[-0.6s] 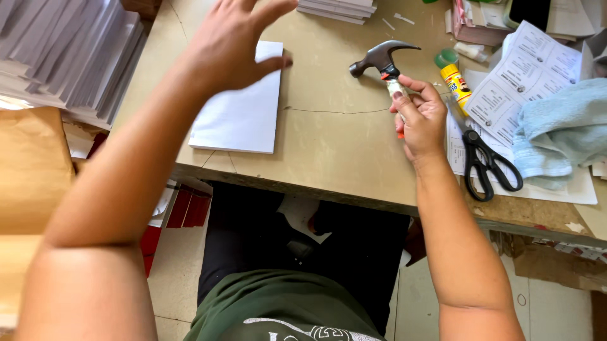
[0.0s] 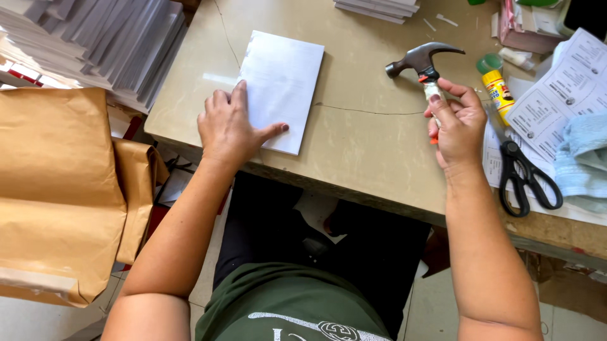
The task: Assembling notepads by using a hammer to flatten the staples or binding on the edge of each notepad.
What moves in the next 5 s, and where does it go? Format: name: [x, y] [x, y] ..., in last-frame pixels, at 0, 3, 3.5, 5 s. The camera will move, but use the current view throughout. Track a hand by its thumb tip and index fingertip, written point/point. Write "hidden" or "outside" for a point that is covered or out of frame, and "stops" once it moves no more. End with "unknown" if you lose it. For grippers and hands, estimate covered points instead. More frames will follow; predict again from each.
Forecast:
claw hammer with wrapped handle: [428, 74] [434, 77] [427, 73] [375, 14]
right hand: [434, 96]/[442, 80] [433, 100]/[441, 84] [424, 97]/[434, 77] [380, 44]/[382, 16]

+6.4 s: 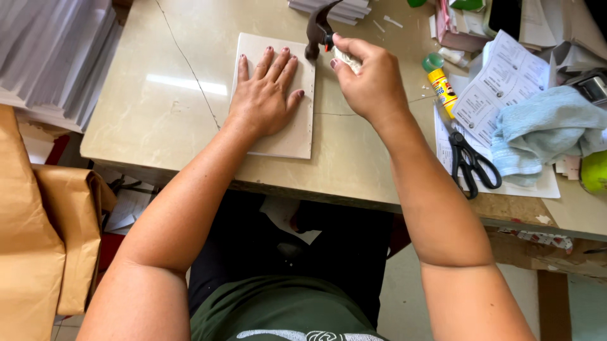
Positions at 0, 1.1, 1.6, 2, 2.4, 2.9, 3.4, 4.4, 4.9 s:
claw hammer with wrapped handle: [329, 41] [351, 55] [339, 58] [353, 48] [342, 74] [354, 74] [354, 74] [345, 95] [348, 86]
left hand: [304, 89]/[295, 54] [305, 91]/[298, 56] [306, 91]/[299, 56] [300, 88]/[297, 57] [292, 86]/[295, 56] stops
right hand: [337, 60]/[336, 35] [350, 91]/[357, 65] [343, 83]/[345, 59] [353, 83]/[359, 55] [348, 103]/[350, 79] [354, 109]/[360, 83] [354, 110]/[357, 88] [352, 121]/[353, 100] [350, 121]/[353, 100]

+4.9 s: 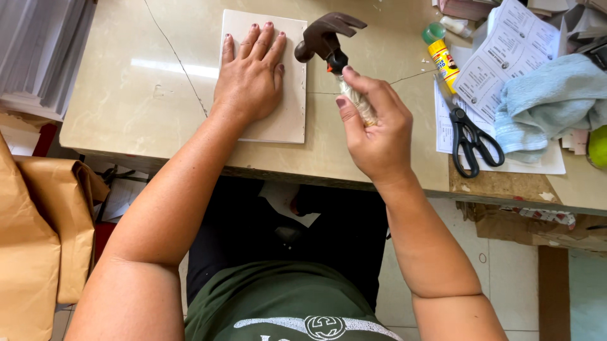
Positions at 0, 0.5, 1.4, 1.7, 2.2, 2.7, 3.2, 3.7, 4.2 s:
claw hammer with wrapped handle: [337, 61] [336, 76] [326, 84] [330, 85] [335, 98] [327, 117] [350, 107] [337, 109] [332, 130]
left hand: [279, 65]/[282, 31] [281, 65]/[282, 31] [281, 64]/[283, 32] [287, 93]/[291, 61] stops
right hand: [340, 100]/[342, 76] [343, 110]/[346, 89] [340, 111]/[345, 80] [338, 118]/[341, 87] [345, 133]/[348, 104] [333, 152]/[337, 131] [351, 146]/[359, 121] [346, 142]/[347, 116] [344, 161]/[349, 136]

